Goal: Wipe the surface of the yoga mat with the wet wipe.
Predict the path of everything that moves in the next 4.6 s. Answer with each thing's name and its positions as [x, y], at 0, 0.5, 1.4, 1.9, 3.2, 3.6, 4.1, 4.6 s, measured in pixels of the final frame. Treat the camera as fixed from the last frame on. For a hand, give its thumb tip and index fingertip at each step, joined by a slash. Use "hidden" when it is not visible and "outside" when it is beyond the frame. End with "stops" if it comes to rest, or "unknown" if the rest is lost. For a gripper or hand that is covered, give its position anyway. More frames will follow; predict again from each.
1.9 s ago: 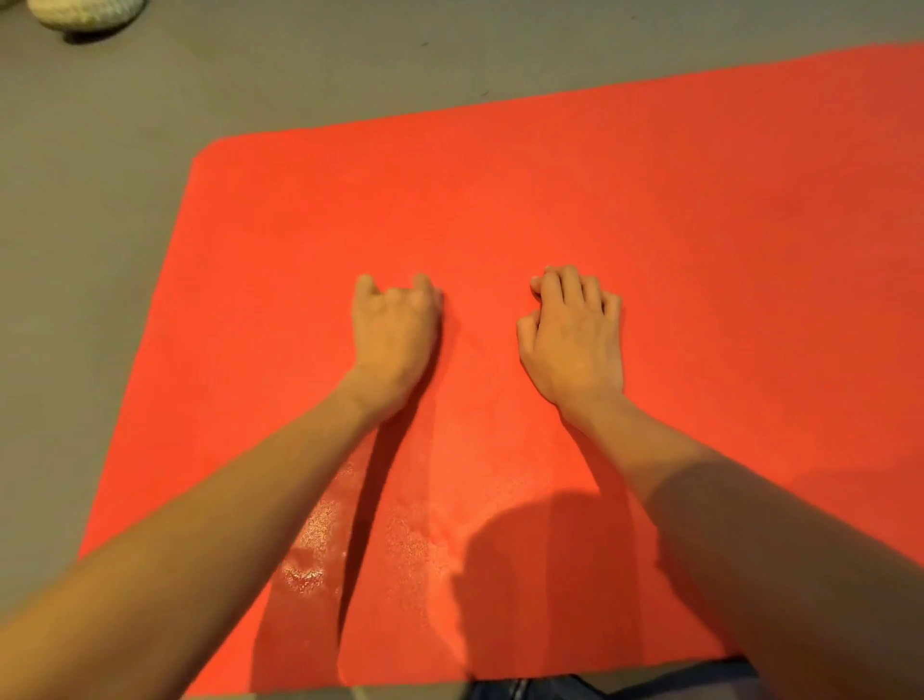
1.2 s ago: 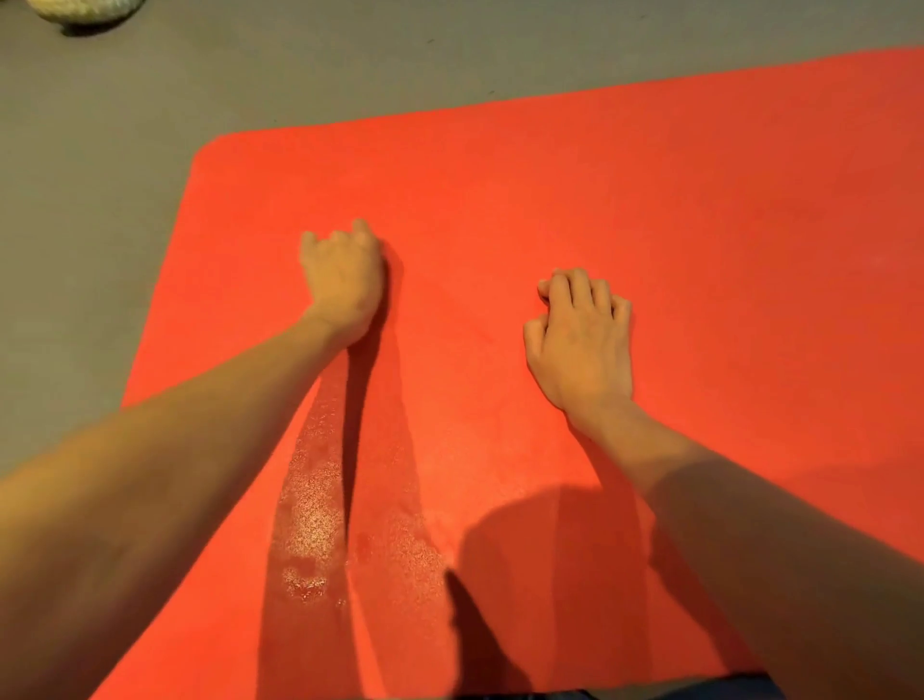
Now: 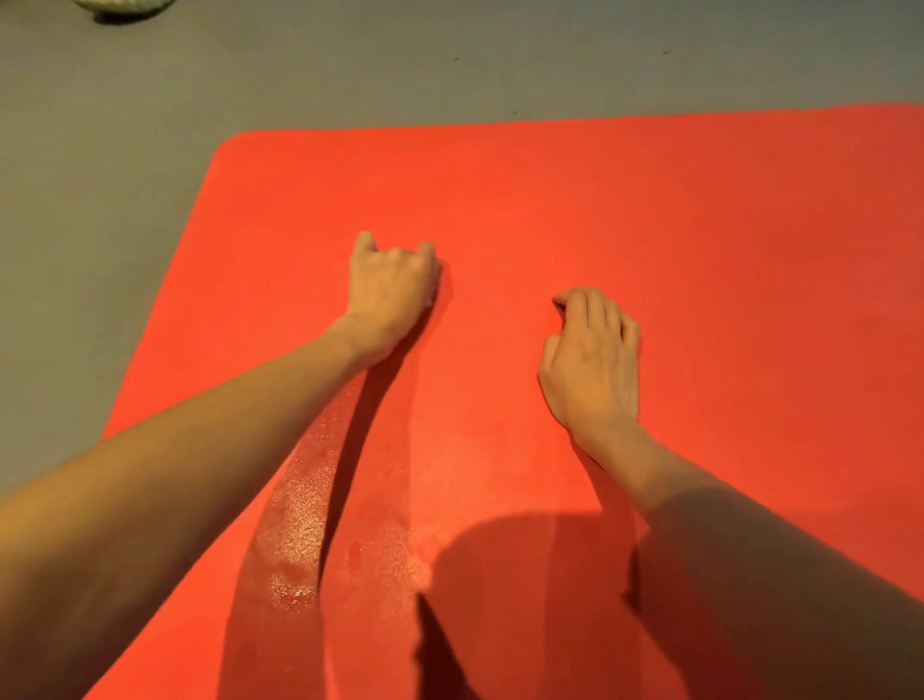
crumpled white wet wipe: hidden hidden hidden hidden [495, 243] [489, 245] [456, 144] [478, 139]
left hand: [423, 273]/[413, 286] [387, 257]/[391, 260] [458, 249]/[447, 263] [323, 198]/[319, 196] [454, 228]/[458, 217] [393, 241]/[351, 204] stops
right hand: [562, 335]/[559, 301] [551, 283]/[558, 259] [538, 267]/[553, 245] [540, 266]/[552, 244] [543, 267]/[549, 236] [483, 274]/[473, 259] [453, 138]/[465, 139] [499, 117]/[507, 115]

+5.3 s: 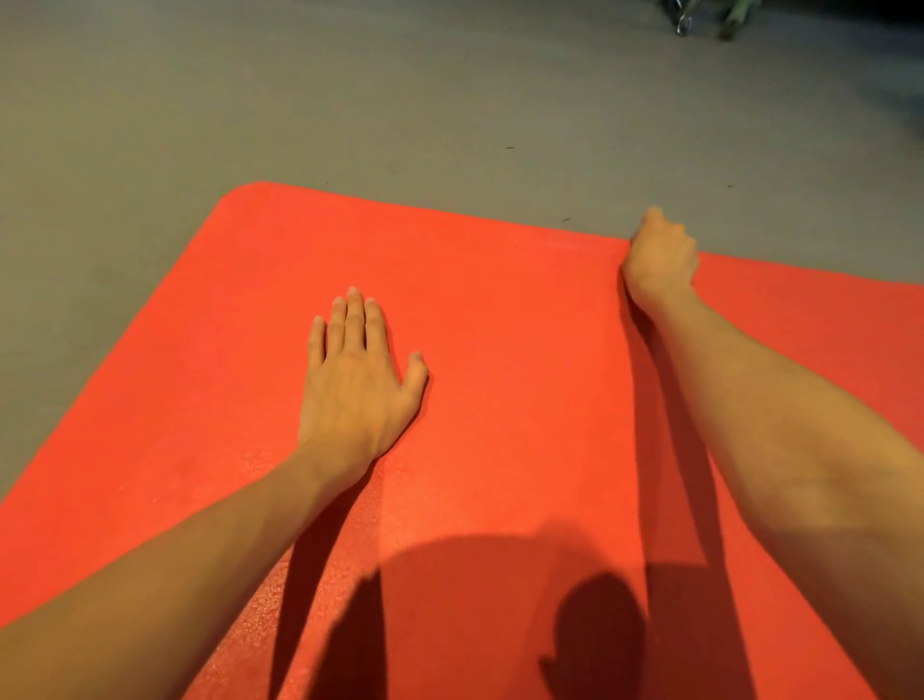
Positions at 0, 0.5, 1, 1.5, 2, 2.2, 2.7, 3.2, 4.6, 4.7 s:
crumpled white wet wipe: [577, 239] [615, 239] [469, 266] [472, 299] [545, 321] [520, 357] [479, 457] [466, 592] [496, 575] [626, 516]
left hand: [413, 352]/[363, 300] [414, 354]/[365, 297] [413, 355]/[364, 301] [410, 351]/[364, 298] [408, 352]/[367, 299] [406, 348]/[368, 298] [399, 350]/[392, 304] [433, 568]/[414, 499] [431, 598]/[413, 511] [431, 598]/[416, 511]
right hand: [665, 232]/[662, 227] [644, 236]/[641, 232] [480, 261]/[480, 258] [486, 297]/[484, 295] [552, 329]/[557, 335] [543, 378]/[545, 369] [496, 466]/[503, 473] [478, 622]/[485, 632] [519, 607]/[516, 610] [645, 547]/[633, 539]

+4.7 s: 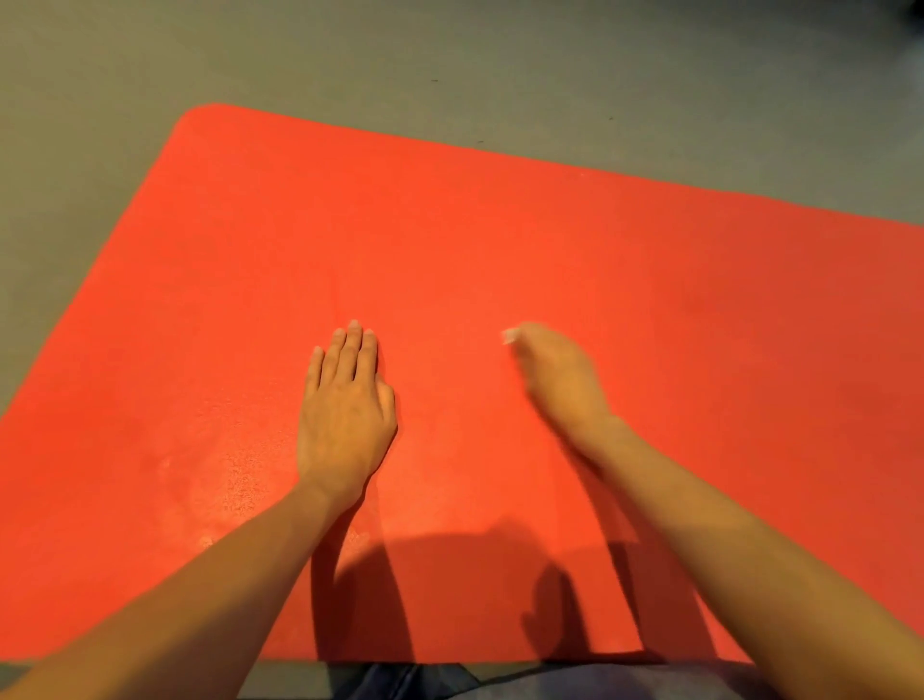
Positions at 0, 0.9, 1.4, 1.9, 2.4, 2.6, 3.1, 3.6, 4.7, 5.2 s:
crumpled white wet wipe: [510, 336] [418, 425] [351, 517] [421, 485] [401, 561] [392, 593] [438, 530] [335, 377] [398, 583] [454, 525]
red yoga mat: [505, 385] [505, 385] [505, 385] [505, 385] [505, 385] [505, 385] [589, 388] [524, 414] [583, 426] [602, 440]
left hand: [375, 377]/[364, 337] [362, 372]/[365, 326] [304, 433]/[341, 394] [284, 494]/[313, 453] [330, 602]/[354, 516] [336, 665]/[355, 547] [344, 612]/[355, 580] [303, 641]/[335, 506] [312, 621]/[357, 542] [354, 548]/[359, 568]
right hand: [517, 345]/[511, 346] [426, 437]/[424, 433] [356, 526]/[367, 522] [424, 493]/[426, 485] [458, 564]/[463, 543] [407, 584]/[416, 563] [456, 535]/[452, 535] [333, 377]/[349, 370] [413, 590]/[406, 585] [458, 540]/[459, 537]

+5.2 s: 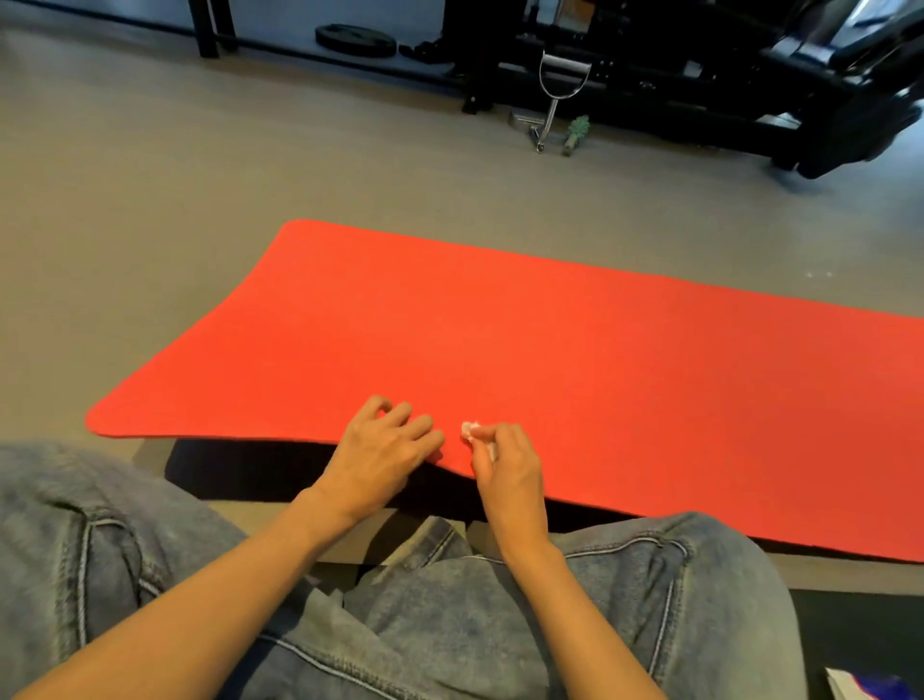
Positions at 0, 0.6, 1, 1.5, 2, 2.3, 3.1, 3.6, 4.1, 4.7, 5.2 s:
crumpled white wet wipe: [471, 432] [374, 483] [424, 501] [382, 499] hidden hidden [508, 437] [452, 425] [395, 456] [423, 415] [404, 400]
red yoga mat: [549, 378] [508, 392] stops
left hand: [417, 436]/[420, 447] [350, 492]/[363, 458] [359, 524]/[358, 471] [362, 511]/[361, 471] [346, 514]/[361, 463] [339, 473]/[367, 453] [357, 461]/[359, 446] [375, 469]/[366, 444] [375, 465]/[364, 443] [373, 465]/[363, 443] [371, 403]/[363, 397]
right hand: [473, 440]/[474, 438] [375, 481]/[379, 487] [432, 497]/[431, 498] [394, 494]/[397, 484] [485, 486]/[476, 469] [371, 494]/[364, 486] [520, 439]/[514, 436] [450, 425]/[457, 427] [400, 461]/[412, 462] [425, 414]/[433, 419] [406, 399]/[413, 401]

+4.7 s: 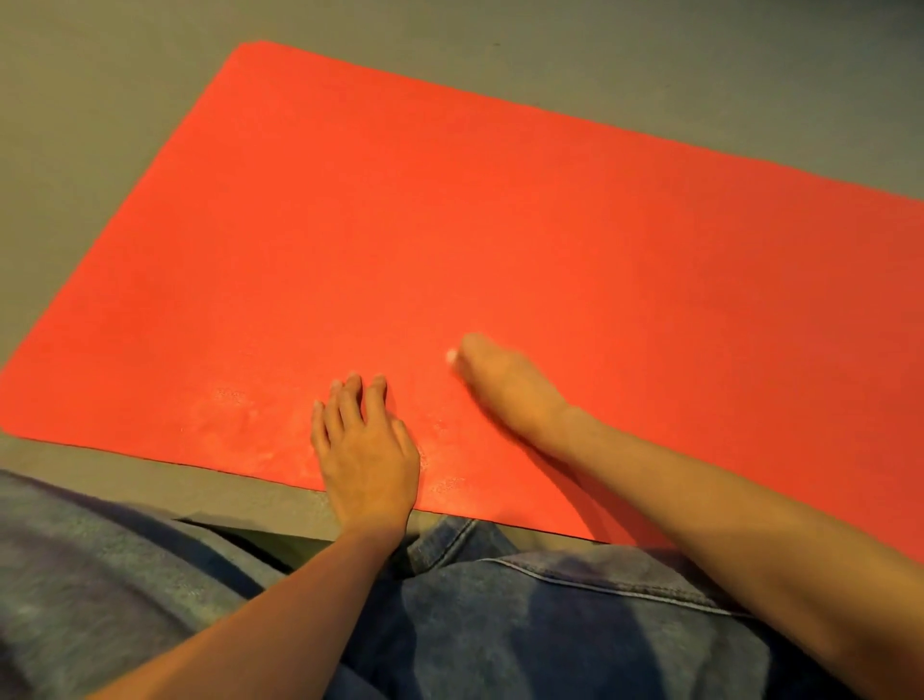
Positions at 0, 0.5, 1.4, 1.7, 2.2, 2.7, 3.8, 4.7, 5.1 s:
crumpled white wet wipe: [452, 357] [428, 334] [512, 213] [504, 229] [549, 245] [488, 267] [519, 282] [589, 309] [589, 323]
left hand: [383, 421]/[374, 386] [384, 336]/[376, 324] [389, 304]/[367, 275] [387, 302]/[369, 271] [410, 303]/[400, 278] [407, 300]/[398, 278] [406, 300]/[399, 280] [400, 302]/[397, 279] [440, 360]/[429, 324]
right hand: [455, 357]/[465, 362] [431, 334]/[440, 336] [522, 209]/[529, 209] [507, 232]/[511, 234] [554, 248]/[558, 247] [486, 282]/[495, 279] [523, 303]/[529, 287] [583, 319]/[595, 315] [591, 324]/[603, 327]

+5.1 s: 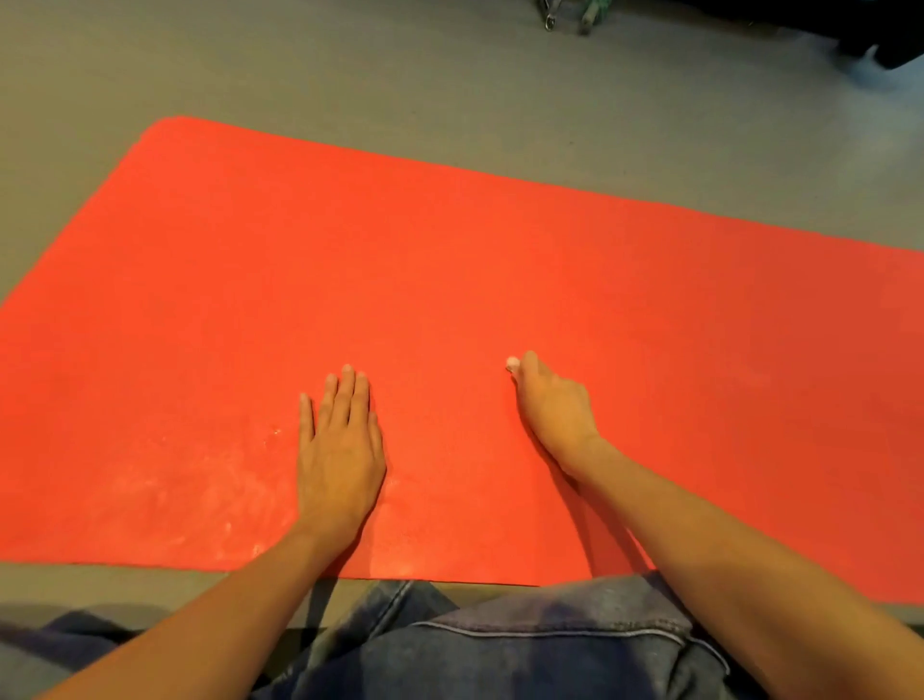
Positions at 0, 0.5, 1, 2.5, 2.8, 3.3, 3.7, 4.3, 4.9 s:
crumpled white wet wipe: [513, 365] [476, 446] [464, 586] [512, 415] [551, 420] [563, 425] [497, 410] [448, 296] [426, 253]
red yoga mat: [469, 372] [469, 372] [469, 372] [469, 372] [526, 392] [527, 396] [451, 412] stops
left hand: [368, 416]/[357, 381] [370, 415]/[357, 375] [367, 414]/[357, 376] [441, 586]/[430, 517] [419, 579]/[432, 558] [367, 542]/[382, 511] [340, 544]/[351, 520] [316, 340]/[302, 309] [311, 318]/[286, 280]
right hand: [515, 366]/[526, 367] [483, 463]/[493, 448] [475, 576]/[482, 574] [512, 413]/[530, 414] [552, 416]/[564, 431] [560, 426]/[574, 443] [499, 411]/[515, 415] [451, 295]/[465, 301] [426, 260]/[431, 256]

